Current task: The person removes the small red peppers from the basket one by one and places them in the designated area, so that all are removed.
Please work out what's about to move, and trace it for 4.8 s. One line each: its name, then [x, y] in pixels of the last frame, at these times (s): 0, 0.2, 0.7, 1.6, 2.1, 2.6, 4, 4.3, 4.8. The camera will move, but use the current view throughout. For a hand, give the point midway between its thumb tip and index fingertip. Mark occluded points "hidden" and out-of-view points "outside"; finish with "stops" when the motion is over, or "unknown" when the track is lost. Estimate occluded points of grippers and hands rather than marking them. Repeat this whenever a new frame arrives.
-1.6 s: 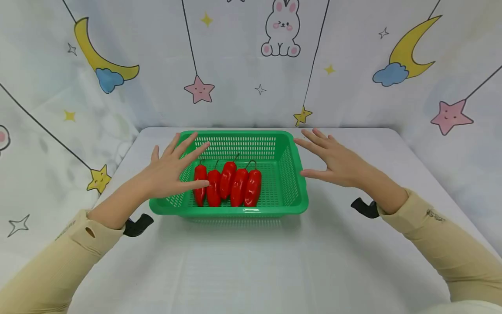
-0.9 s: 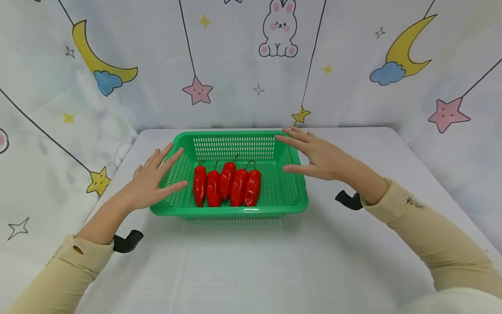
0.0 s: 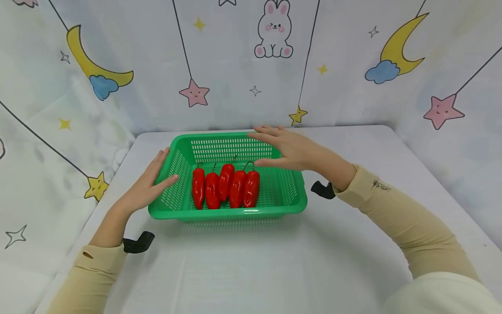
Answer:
right hand: [254, 149] [247, 149] [230, 151] unknown

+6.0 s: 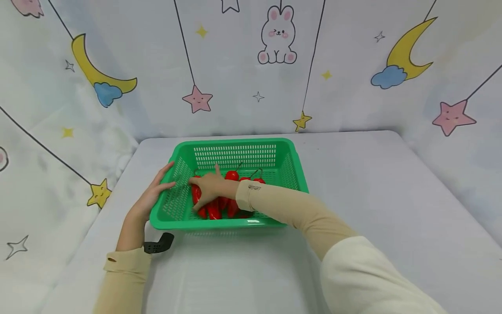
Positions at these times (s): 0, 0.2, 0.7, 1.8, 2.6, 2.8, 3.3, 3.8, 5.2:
small red pepper: [198, 195] [197, 194] [196, 188] [235, 161] [268, 158] [275, 158] [290, 156] [308, 158] [322, 160]
right hand: [190, 196] [190, 193] [187, 185] [227, 162] [260, 155] [267, 155] [284, 153] [301, 153] [317, 155]

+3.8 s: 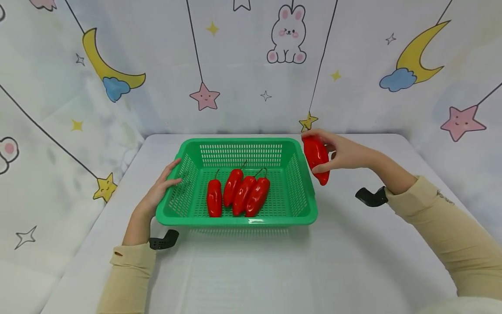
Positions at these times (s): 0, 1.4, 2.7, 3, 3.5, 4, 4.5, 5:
small red pepper: [316, 159] [330, 161] [336, 166] [335, 167] [334, 170] [332, 174] [330, 179] [331, 183]
right hand: [310, 154] [325, 157] [330, 161] [330, 163] [329, 166] [328, 171] [326, 176] [326, 180]

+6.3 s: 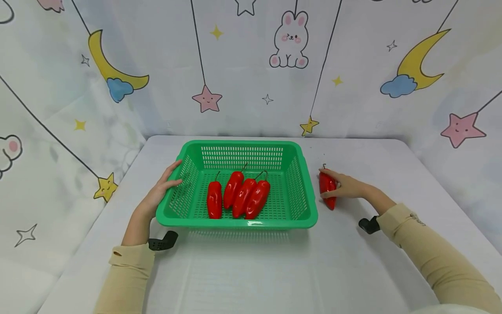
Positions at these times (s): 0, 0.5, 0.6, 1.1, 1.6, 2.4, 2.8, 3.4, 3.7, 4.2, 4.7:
right hand: [323, 184] [328, 180] [328, 179] [331, 171] [330, 166] [320, 157] [313, 155] [299, 151] [289, 150] [275, 148] [262, 150]

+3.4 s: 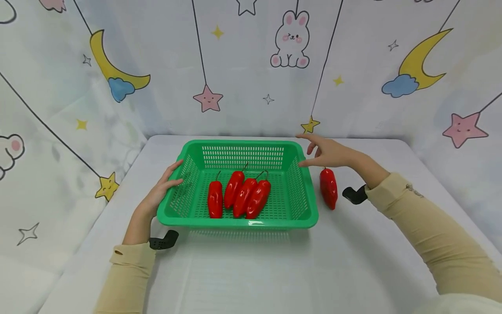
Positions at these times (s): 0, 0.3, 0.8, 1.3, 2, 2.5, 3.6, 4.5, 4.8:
right hand: [300, 151] [290, 149] [276, 148] [263, 149] [246, 154] [235, 160] [212, 182] [205, 199] [202, 201]

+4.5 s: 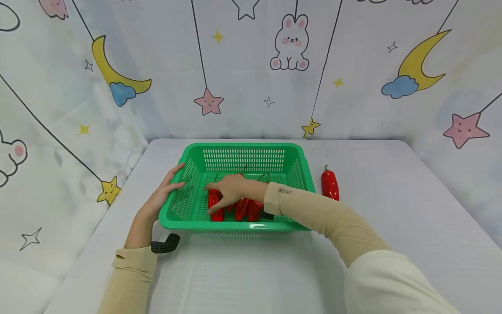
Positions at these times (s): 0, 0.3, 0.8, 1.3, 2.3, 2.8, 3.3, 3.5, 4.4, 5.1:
small red pepper: [215, 203] [215, 204] [212, 205] [212, 203] [221, 194] [230, 185] [244, 174] [253, 170] [284, 167] [313, 165]
right hand: [206, 201] [203, 204] [202, 207] [202, 204] [209, 192] [218, 184] [233, 174] [243, 171] [274, 164] [303, 160]

